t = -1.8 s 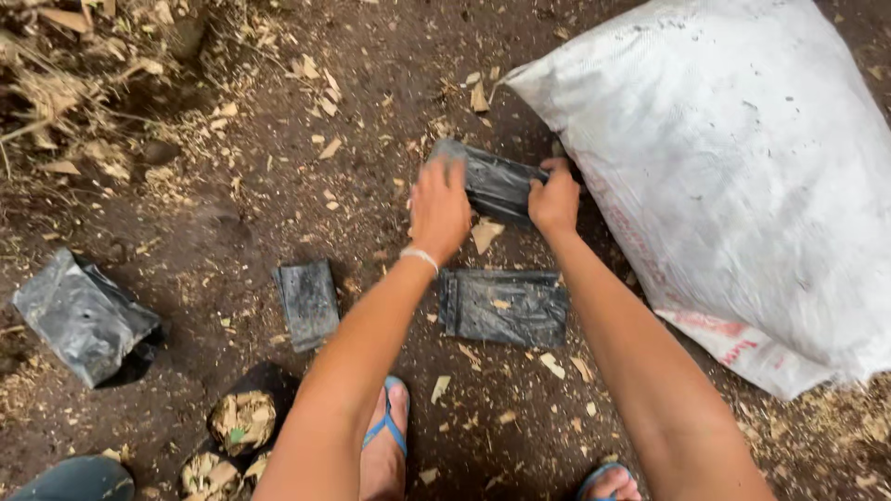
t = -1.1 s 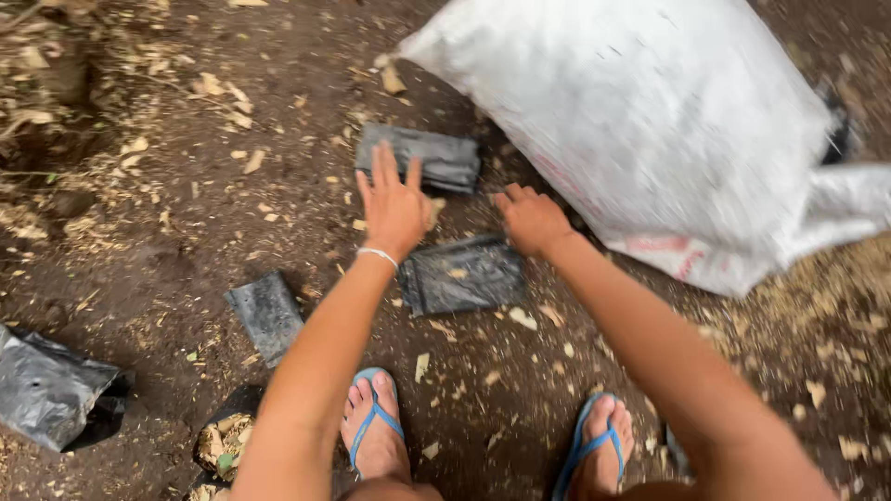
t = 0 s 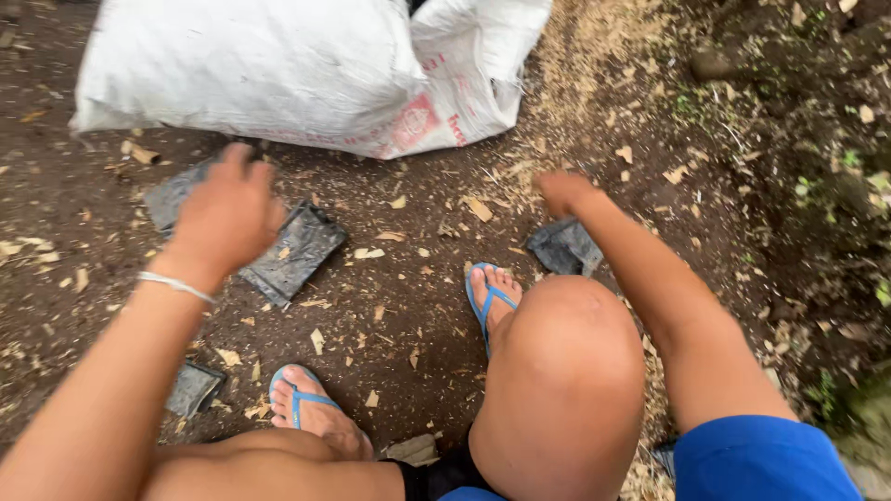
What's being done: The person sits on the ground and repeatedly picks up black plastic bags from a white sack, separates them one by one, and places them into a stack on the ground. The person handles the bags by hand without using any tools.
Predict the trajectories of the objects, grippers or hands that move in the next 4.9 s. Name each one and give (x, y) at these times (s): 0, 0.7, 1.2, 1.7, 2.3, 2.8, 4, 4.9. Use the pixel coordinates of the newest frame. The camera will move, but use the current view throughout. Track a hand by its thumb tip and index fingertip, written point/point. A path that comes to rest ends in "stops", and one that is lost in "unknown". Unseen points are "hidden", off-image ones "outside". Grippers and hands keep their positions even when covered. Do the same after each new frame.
black plastic bag with holes: (565, 246) (341, 101) (180, 118) (167, 132) (104, 125) (120, 128) (116, 99) (150, 93)
left hand: (275, 201)/(260, 175) (266, 174)/(224, 133) (122, 148)/(133, 166) (24, 128)/(25, 136) (88, 161)/(98, 161) (80, 165)/(74, 177) (54, 147)/(70, 163) (87, 157)/(94, 153)
right hand: (535, 208)/(530, 189) (344, 44)/(348, 54) (224, 33)/(242, 35) (264, 45)/(280, 71) (144, 88)/(167, 90) (191, 35)/(218, 63) (212, 18)/(223, 16) (234, 103)/(232, 88)

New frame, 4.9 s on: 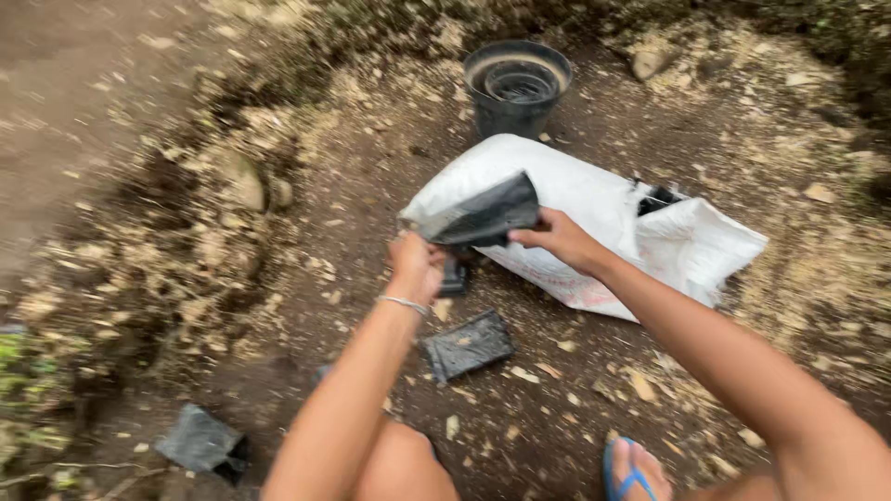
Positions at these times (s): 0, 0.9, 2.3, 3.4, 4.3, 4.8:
black plastic bag with holes: (480, 216) (506, 200) (473, 201) (471, 213) (482, 219) (482, 214)
left hand: (414, 234)/(419, 234) (440, 232)/(441, 235) (415, 207)/(421, 228) (410, 219)/(421, 233) (415, 243)/(414, 236) (416, 241)/(414, 234)
right hand: (517, 235)/(516, 227) (561, 198)/(552, 204) (535, 188)/(539, 203) (526, 208)/(519, 200) (519, 221)/(515, 233) (509, 247)/(516, 219)

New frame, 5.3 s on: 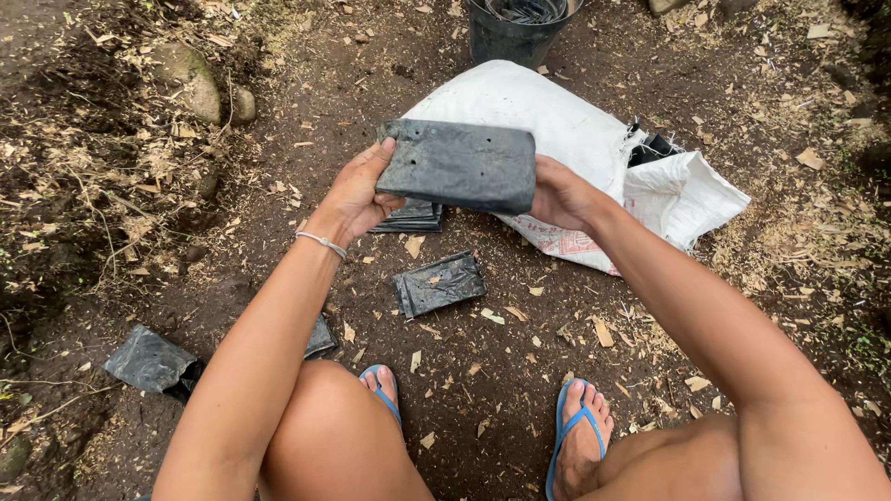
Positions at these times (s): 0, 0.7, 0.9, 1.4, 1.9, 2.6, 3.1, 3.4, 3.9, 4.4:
black plastic bag with holes: (457, 166) (429, 158) (440, 160) (444, 167) (443, 174) (435, 187) (436, 197) (433, 188) (437, 189) (450, 183)
left hand: (391, 138)/(405, 153) (368, 150)/(380, 165) (382, 154)/(395, 166) (385, 158)/(394, 176) (385, 164)/(392, 179) (381, 167)/(386, 180) (379, 174)/(385, 189) (372, 171)/(384, 184) (384, 174)/(389, 191) (391, 176)/(397, 190)
right hand: (521, 165)/(497, 158) (518, 163)/(526, 124) (499, 158)/(487, 130) (502, 152)/(517, 152) (505, 159)/(529, 154) (513, 173)/(509, 125) (510, 175)/(521, 169) (503, 171)/(503, 148) (494, 180)/(500, 163) (516, 153)/(509, 160)

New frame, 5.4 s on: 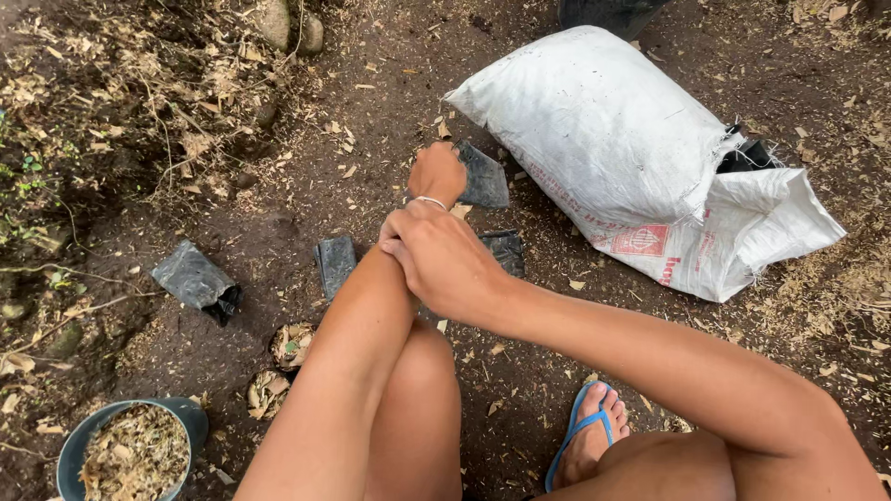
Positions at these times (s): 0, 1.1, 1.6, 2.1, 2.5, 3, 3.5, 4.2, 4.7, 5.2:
black plastic bag with holes: (479, 175) (518, 151) (519, 128) (491, 267) (476, 264) (479, 258) (520, 255) (483, 253) (507, 257) (452, 256)
long black plastic bag: hidden hidden hidden hidden hidden hidden hidden hidden outside (695, 242)
left hand: (456, 162)/(452, 162) (463, 105)/(458, 117) (451, 106)/(444, 126) (454, 253)/(451, 254) (476, 301)/(487, 271) (478, 284)/(478, 250) (518, 245)/(539, 218) (501, 267)/(521, 244) (493, 270)/(510, 240) (554, 258)/(554, 225)
right hand: (400, 242)/(404, 243) (555, 150)/(559, 162) (577, 142)/(576, 145) (528, 270)/(539, 272) (509, 267)/(524, 261) (737, 177)/(746, 144) (646, 325)/(639, 332) (672, 210)/(674, 202) outside (696, 274)/(683, 276)

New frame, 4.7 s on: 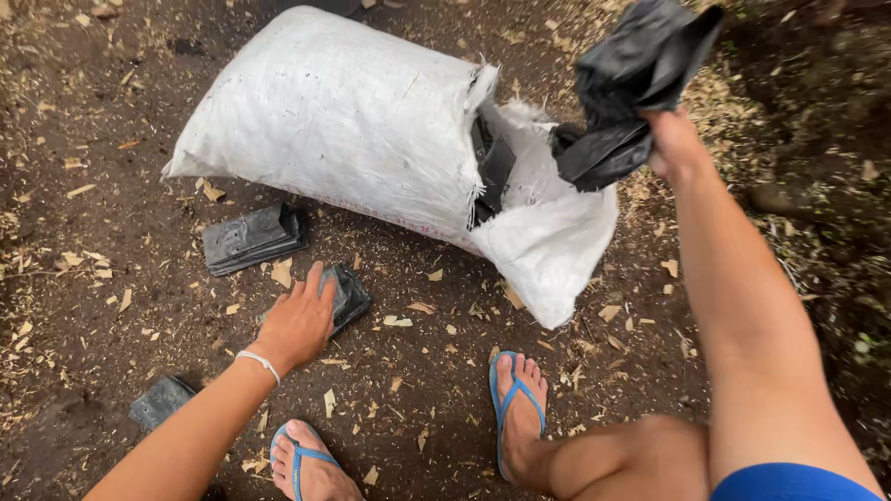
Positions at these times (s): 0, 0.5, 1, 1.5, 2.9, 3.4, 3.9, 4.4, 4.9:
black plastic bag with holes: (338, 295) (277, 327) stops
long black plastic bag: (640, 84) (485, 198) (531, 290) (386, 330) hidden (242, 155) (220, 200) (221, 224) (263, 211)
bent black plastic bag: hidden (522, 330) (476, 382) stops
crumpled black plastic bag: hidden hidden (375, 285) hidden (340, 270) stops
left hand: (327, 321)/(327, 280) (358, 296)/(340, 262) (355, 321)/(339, 306) (359, 290)/(348, 271) (215, 216)/(209, 216) (144, 209)/(132, 192) (127, 239)/(118, 235) (164, 240)/(163, 236) (190, 242)/(193, 240)
right hand: (629, 97)/(625, 86) (499, 229)/(495, 230) (479, 249)/(518, 253) (355, 253)/(352, 268) unknown

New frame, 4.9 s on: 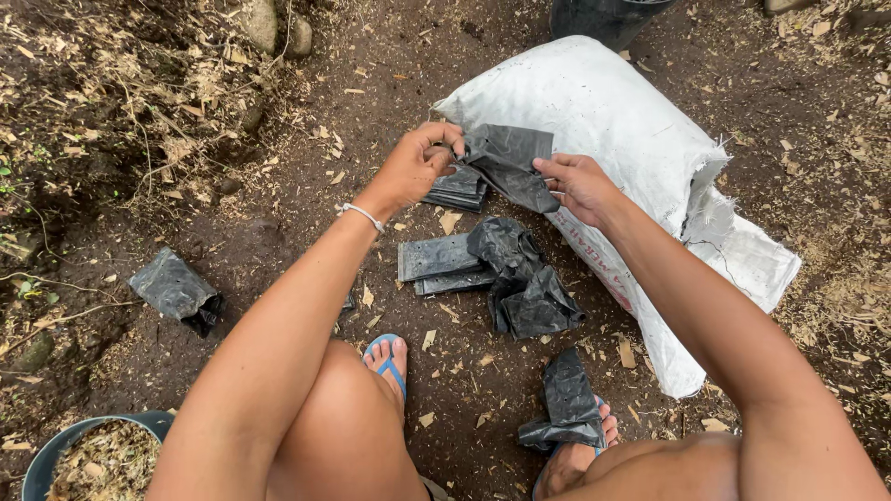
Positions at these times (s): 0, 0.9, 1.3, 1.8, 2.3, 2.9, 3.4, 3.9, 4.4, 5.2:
long black plastic bag: (510, 163) (521, 164) (530, 161) (506, 148) (491, 160) (479, 126) (478, 112) (521, 81) (519, 98) (535, 97)
left hand: (449, 157)/(458, 155) (441, 160)/(442, 158) (456, 157)/(454, 139) (443, 160)/(444, 148) (436, 125)/(425, 136) (400, 99)/(403, 118) (405, 96)/(406, 113) (445, 113)/(453, 108) (482, 139)/(477, 139) (505, 159)/(511, 155)
right hand: (532, 155)/(534, 164) (561, 129)/(550, 141) (566, 122)/(561, 137) (561, 137)/(568, 118) (533, 162)/(540, 149) (527, 158)/(532, 154) (551, 134)/(553, 139) (533, 124)/(512, 138) (577, 91)/(566, 103) (571, 77)/(548, 93)

